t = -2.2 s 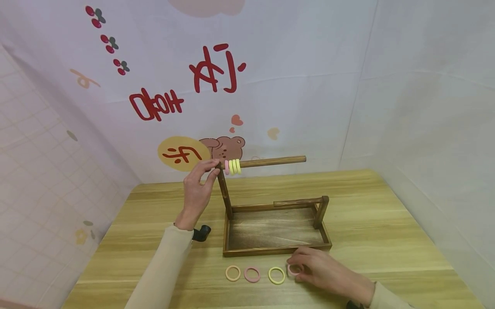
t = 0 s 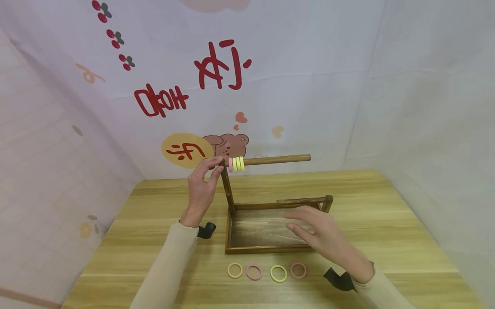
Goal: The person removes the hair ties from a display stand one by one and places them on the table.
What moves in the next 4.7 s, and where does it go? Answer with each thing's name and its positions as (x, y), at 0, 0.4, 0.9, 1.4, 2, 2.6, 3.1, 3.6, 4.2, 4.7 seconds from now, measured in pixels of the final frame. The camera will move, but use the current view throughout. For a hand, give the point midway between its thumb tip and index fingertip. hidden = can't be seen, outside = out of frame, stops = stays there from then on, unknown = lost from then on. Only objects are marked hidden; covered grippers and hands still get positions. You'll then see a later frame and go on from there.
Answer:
right hand: (286, 224) (274, 204) (258, 183) (249, 169) (243, 166) (241, 167) (241, 166) (242, 166) (245, 165) (250, 165)

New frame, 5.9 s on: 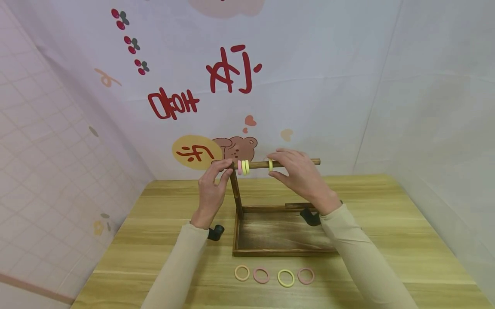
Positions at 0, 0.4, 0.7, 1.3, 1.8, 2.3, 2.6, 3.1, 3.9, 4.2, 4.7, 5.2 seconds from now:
yellow hair tie: (271, 165) (273, 165) (275, 164) (279, 164) (282, 163) (285, 163) (286, 163) (289, 163) (294, 163) (296, 162) (299, 162) (301, 161)
right hand: (269, 166) (272, 166) (273, 166) (277, 165) (281, 165) (283, 165) (285, 165) (288, 165) (292, 164) (295, 164) (298, 163) (300, 163)

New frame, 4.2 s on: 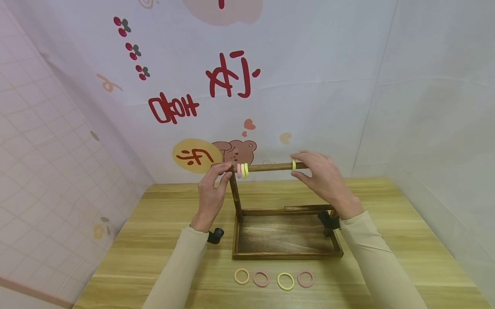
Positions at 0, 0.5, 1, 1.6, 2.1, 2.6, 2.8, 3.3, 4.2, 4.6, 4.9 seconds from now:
yellow hair tie: (294, 164) (297, 164) (300, 164) (302, 164) (305, 164) (307, 164) (308, 164) (311, 165) (318, 165) (320, 165) (322, 167)
right hand: (293, 166) (296, 165) (298, 165) (301, 166) (304, 167) (307, 167) (308, 167) (311, 167) (318, 166) (320, 167) (323, 168)

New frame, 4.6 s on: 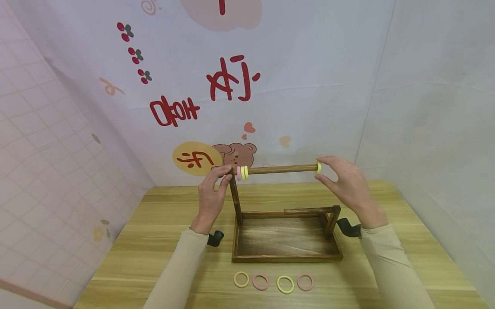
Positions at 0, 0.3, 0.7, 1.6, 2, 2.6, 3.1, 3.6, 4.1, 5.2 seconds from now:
yellow hair tie: (319, 167) (321, 169) (324, 170) (329, 178) (332, 187) (331, 204) (330, 218) (327, 229) (323, 249) (323, 273)
right hand: (319, 169) (322, 170) (324, 172) (329, 180) (330, 189) (329, 205) (329, 221) (325, 233) (319, 252) (321, 278)

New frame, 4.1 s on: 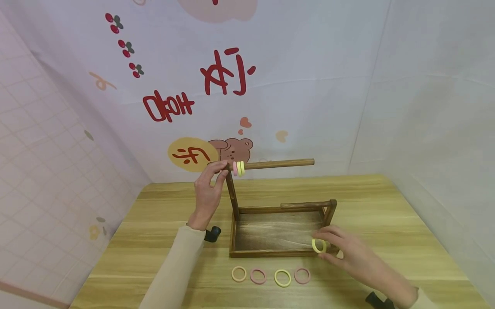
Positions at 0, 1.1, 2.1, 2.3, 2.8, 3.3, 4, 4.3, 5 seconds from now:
yellow hair tie: (319, 245) (319, 269) (320, 273) stops
right hand: (316, 248) (318, 273) (319, 278) (319, 279) (318, 266) (311, 255) (304, 237) (295, 228) (271, 203)

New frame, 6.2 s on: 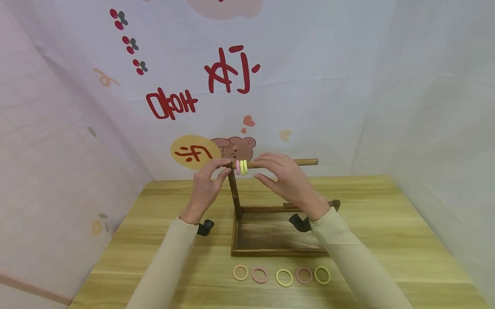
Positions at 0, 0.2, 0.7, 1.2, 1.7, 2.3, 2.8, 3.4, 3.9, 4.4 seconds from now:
yellow hair tie: (245, 167) (245, 167) (245, 167) (246, 167) (246, 168) (245, 168) (247, 168) (252, 166) (255, 166) (260, 166)
right hand: (254, 172) (251, 171) (247, 170) (245, 170) (244, 170) (244, 170) (245, 169) (250, 167) (253, 167) (258, 166)

